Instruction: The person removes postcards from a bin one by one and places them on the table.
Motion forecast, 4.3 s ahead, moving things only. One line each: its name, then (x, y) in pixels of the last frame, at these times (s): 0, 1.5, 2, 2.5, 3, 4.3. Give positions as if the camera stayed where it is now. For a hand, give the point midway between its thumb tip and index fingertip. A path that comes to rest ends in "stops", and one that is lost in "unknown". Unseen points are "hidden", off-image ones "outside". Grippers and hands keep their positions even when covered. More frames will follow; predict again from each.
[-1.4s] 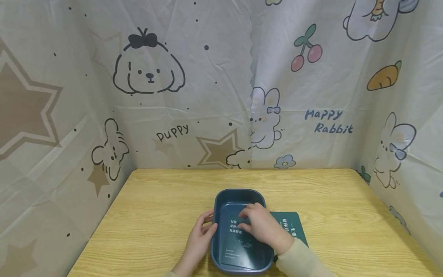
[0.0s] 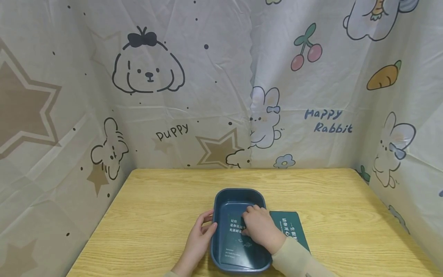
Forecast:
green postcard with small white text and planet drawing: (239, 240) (240, 240) (239, 240) (239, 238) (240, 237) (256, 218)
right hand: (237, 223) (237, 221) (235, 219) (235, 213) (236, 210) (256, 190)

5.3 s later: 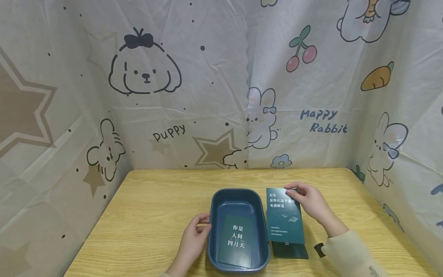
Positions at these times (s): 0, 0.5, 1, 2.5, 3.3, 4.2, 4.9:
green postcard with small white text and planet drawing: (284, 215) (289, 222) (288, 228) (287, 232) stops
right hand: (278, 188) (279, 195) (277, 202) (278, 208) (278, 209) (275, 205) (253, 204)

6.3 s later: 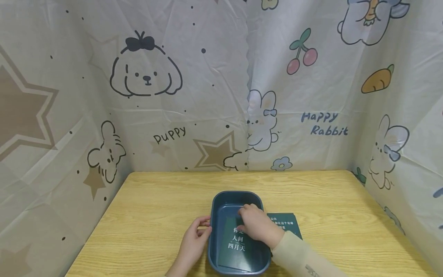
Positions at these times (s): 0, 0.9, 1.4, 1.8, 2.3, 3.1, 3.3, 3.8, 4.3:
green postcard with large text 你是人间四月天: (237, 243) (237, 243) (237, 243) (237, 243) (237, 242) (238, 241) (238, 240) (236, 237) (242, 225)
right hand: (232, 218) (234, 223) (235, 224) (234, 223) (233, 222) (232, 215) (232, 214) (232, 209) (240, 198)

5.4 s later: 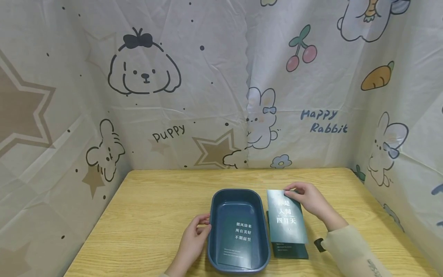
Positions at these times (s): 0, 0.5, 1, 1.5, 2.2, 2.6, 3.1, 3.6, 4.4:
green postcard with large text 你是人间四月天: (287, 215) (289, 224) (288, 228) (288, 230) (286, 233) stops
right hand: (277, 190) (277, 199) (275, 203) (275, 205) (276, 209) stops

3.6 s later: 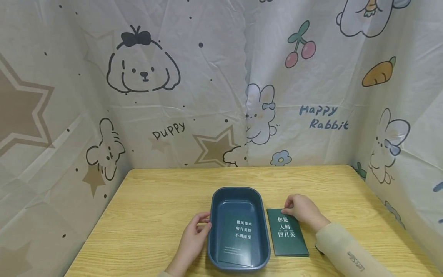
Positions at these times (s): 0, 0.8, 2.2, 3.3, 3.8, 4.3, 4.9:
right hand: (277, 208) (277, 208) (236, 212) (237, 217) (238, 217) (238, 215) (237, 210)

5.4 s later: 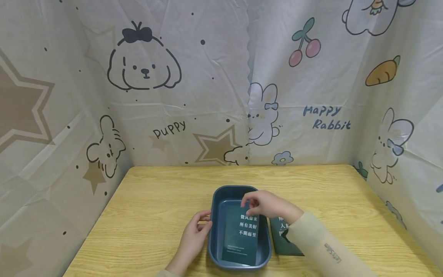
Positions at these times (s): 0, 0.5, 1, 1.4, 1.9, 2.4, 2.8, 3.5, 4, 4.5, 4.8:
green postcard with three-line text 微风徐来: (242, 234) (243, 233) (246, 224) (255, 218) (270, 214) (280, 216) (285, 215) (291, 221) (290, 224) (289, 227) (288, 228)
right hand: (239, 208) (245, 209) (245, 199) (253, 190) (264, 186) (273, 188) (277, 189) (279, 195) (278, 198) (277, 201) (277, 202)

